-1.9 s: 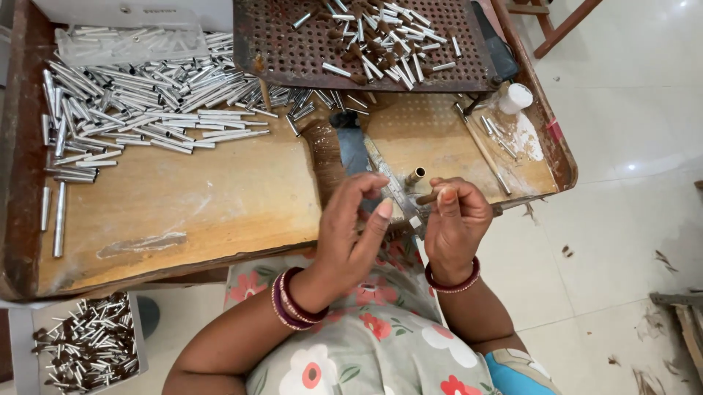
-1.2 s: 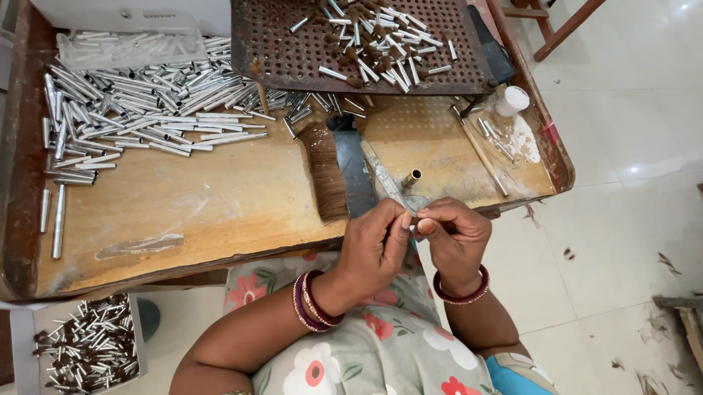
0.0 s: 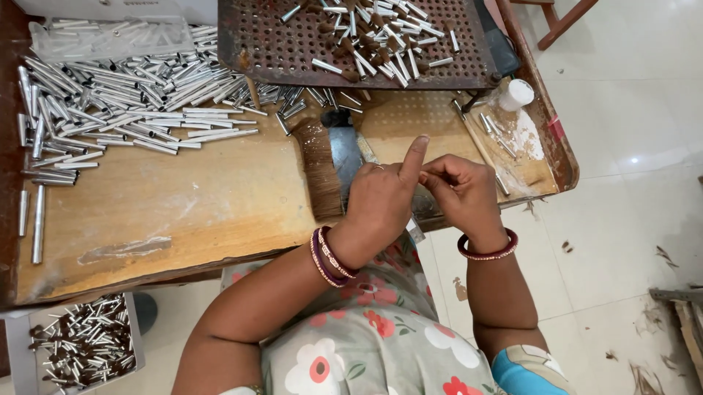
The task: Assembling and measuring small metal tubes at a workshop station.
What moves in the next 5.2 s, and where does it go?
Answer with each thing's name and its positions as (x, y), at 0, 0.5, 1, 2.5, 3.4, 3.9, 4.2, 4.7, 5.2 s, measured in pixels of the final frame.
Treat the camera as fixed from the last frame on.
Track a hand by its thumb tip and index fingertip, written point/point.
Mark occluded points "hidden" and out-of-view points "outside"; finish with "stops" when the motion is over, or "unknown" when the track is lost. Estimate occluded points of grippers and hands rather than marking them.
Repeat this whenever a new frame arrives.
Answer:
small brass cylinder mould: (415, 172) (413, 173) (427, 179) (420, 175) (410, 178) stops
tuft of brown bristles: (422, 173) (418, 168) hidden hidden (420, 219) (414, 213) (438, 208) (434, 205) (408, 225)
left hand: (403, 187)/(418, 135) (383, 187)/(368, 126) (300, 179)/(290, 183) (302, 182)/(293, 182) (413, 215)/(409, 222) (397, 217)/(395, 220) (218, 125)/(228, 116) (213, 113)/(219, 107) (379, 232)/(382, 218)
right hand: (423, 174)/(424, 174) (410, 203)/(438, 147) (409, 183)/(425, 176) (413, 170)/(422, 159) (438, 222)/(430, 214) (416, 221)/(421, 216) (449, 210)/(452, 201) (442, 206)/(447, 198) (422, 220)/(413, 215)

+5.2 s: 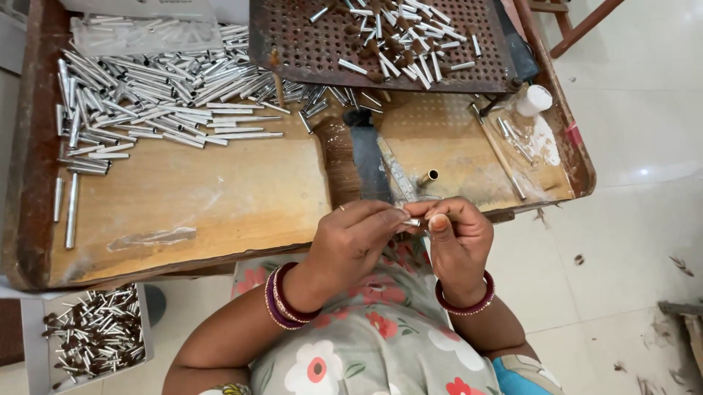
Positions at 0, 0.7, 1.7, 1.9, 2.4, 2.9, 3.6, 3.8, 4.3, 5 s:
wooden stick with metal tip: (498, 151) (498, 151) (498, 151) (498, 151) (416, 224) (434, 218) (470, 160) stops
short silver metal tube: (411, 222) (411, 227) (402, 225) (376, 211) (346, 185) (351, 194) (406, 238) (402, 240) (406, 240) (439, 252)
left hand: (397, 228)/(401, 214) (398, 233)/(402, 220) (403, 236)/(405, 222) (384, 223)/(384, 214) (347, 192)/(352, 184) (355, 199)/(356, 198) (389, 229)/(395, 222) (385, 224)/(395, 228) (407, 247)/(409, 245) (403, 281)/(401, 261)
right hand: (440, 219)/(430, 214) (415, 240)/(421, 221) (419, 243)/(420, 227) (451, 177)/(458, 172) (431, 221)/(438, 215) (431, 210)/(438, 203) (409, 245)/(415, 232) (407, 249)/(416, 238) (408, 250)/(419, 244) (451, 261)/(446, 250)

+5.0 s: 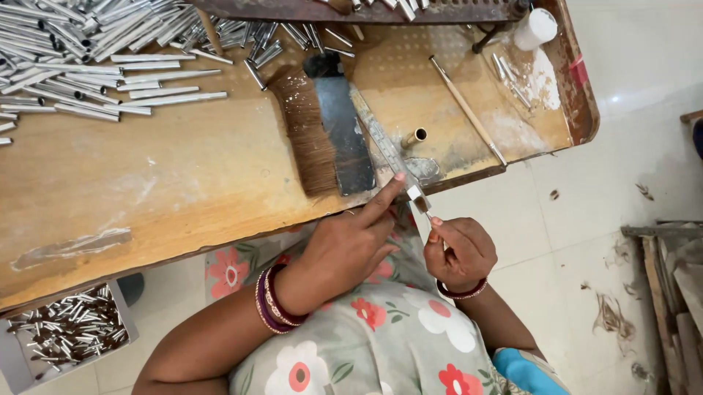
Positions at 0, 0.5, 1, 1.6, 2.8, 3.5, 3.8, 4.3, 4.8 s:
short silver metal tube: (429, 221) (429, 222) (398, 210) hidden hidden hidden hidden hidden hidden
tuft of brown bristles: hidden hidden hidden hidden hidden (382, 193) (424, 184) (419, 141) (426, 137)
left hand: (390, 254)/(387, 233) (394, 248)/(383, 231) (395, 219)/(389, 219) (325, 201)/(318, 147) (323, 191)/(316, 176) (374, 201)/(368, 206) (373, 184)/(370, 190) (404, 151)/(416, 85) (409, 158)/(416, 73)
right hand: (442, 229)/(437, 219) (440, 231)/(437, 221) (395, 238)/(400, 224) (389, 130)/(402, 106) (335, 177)/(338, 172) (379, 202)/(386, 187) (431, 181)/(433, 173) (429, 135)/(427, 134) (408, 193)/(435, 112)

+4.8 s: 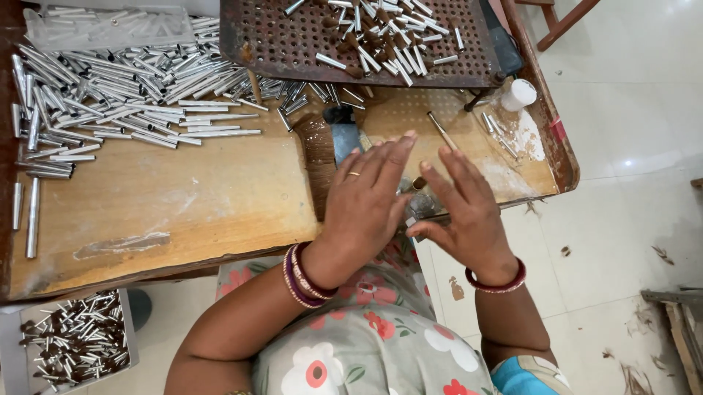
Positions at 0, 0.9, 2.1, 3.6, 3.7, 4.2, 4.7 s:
tuft of brown bristles: (420, 182) hidden hidden (423, 221) (412, 218) (443, 216) (438, 216)
left hand: (406, 199)/(408, 135) (313, 175)/(306, 184) (315, 182)/(306, 177) (412, 216)/(408, 223) (409, 215)/(405, 223) (222, 127)/(231, 115) (220, 124)/(216, 120)
right hand: (406, 229)/(425, 163) (411, 185)/(427, 177) (407, 185)/(424, 182) (421, 235)/(423, 206) (410, 230)/(416, 212) (456, 214)/(458, 206) (446, 219)/(448, 216)

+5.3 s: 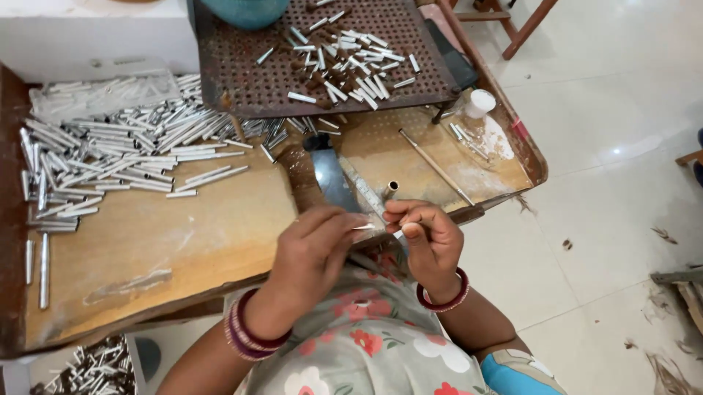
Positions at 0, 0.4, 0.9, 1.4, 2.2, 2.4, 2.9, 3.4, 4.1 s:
wooden stick with metal tip: (437, 168) (437, 168) (437, 168) (437, 168) (437, 168) (437, 168) (386, 231) (377, 225) (424, 152)
short silver metal tube: (364, 227) (381, 234) (382, 237) (378, 238) (370, 235) (342, 219) (307, 202) (314, 211) (374, 252)
left hand: (350, 232)/(356, 217) (368, 237)/(370, 224) (372, 241)/(372, 229) (371, 240)/(369, 232) (367, 242)/(368, 229) (349, 225)/(351, 218) (308, 208)/(311, 203) (318, 216)/(319, 216) (352, 247)/(357, 238)
right hand: (410, 228)/(403, 222) (405, 228)/(398, 224) (389, 243)/(394, 231) (401, 244)/(406, 222) (389, 250)/(387, 236) (424, 173)/(434, 160) (394, 231)/(401, 226) (389, 223)/(396, 216) (374, 262)/(376, 245)

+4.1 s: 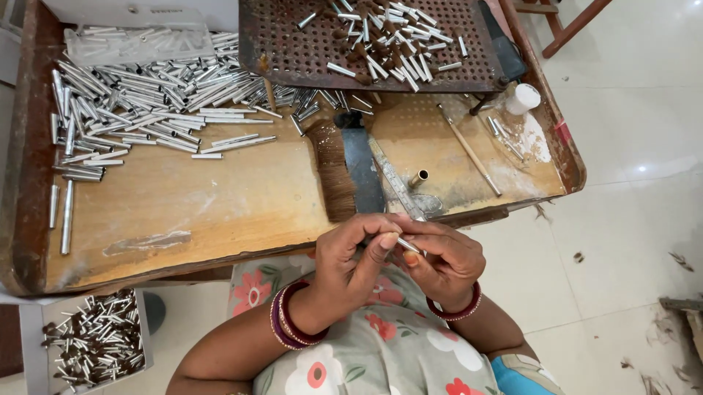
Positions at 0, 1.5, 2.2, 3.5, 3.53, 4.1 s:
short silver metal tube: (409, 245) (437, 253) (447, 201) hidden hidden hidden
left hand: (390, 237)/(394, 228) (404, 283)/(398, 266) (384, 261)/(375, 252) (336, 228)/(330, 206) (336, 226)/(330, 205) (348, 226)/(338, 206)
right hand: (406, 255)/(408, 238) (448, 260)/(445, 251) (461, 205)/(461, 197) (346, 212)/(350, 206) (346, 211)/(350, 205) (389, 216)/(399, 207)

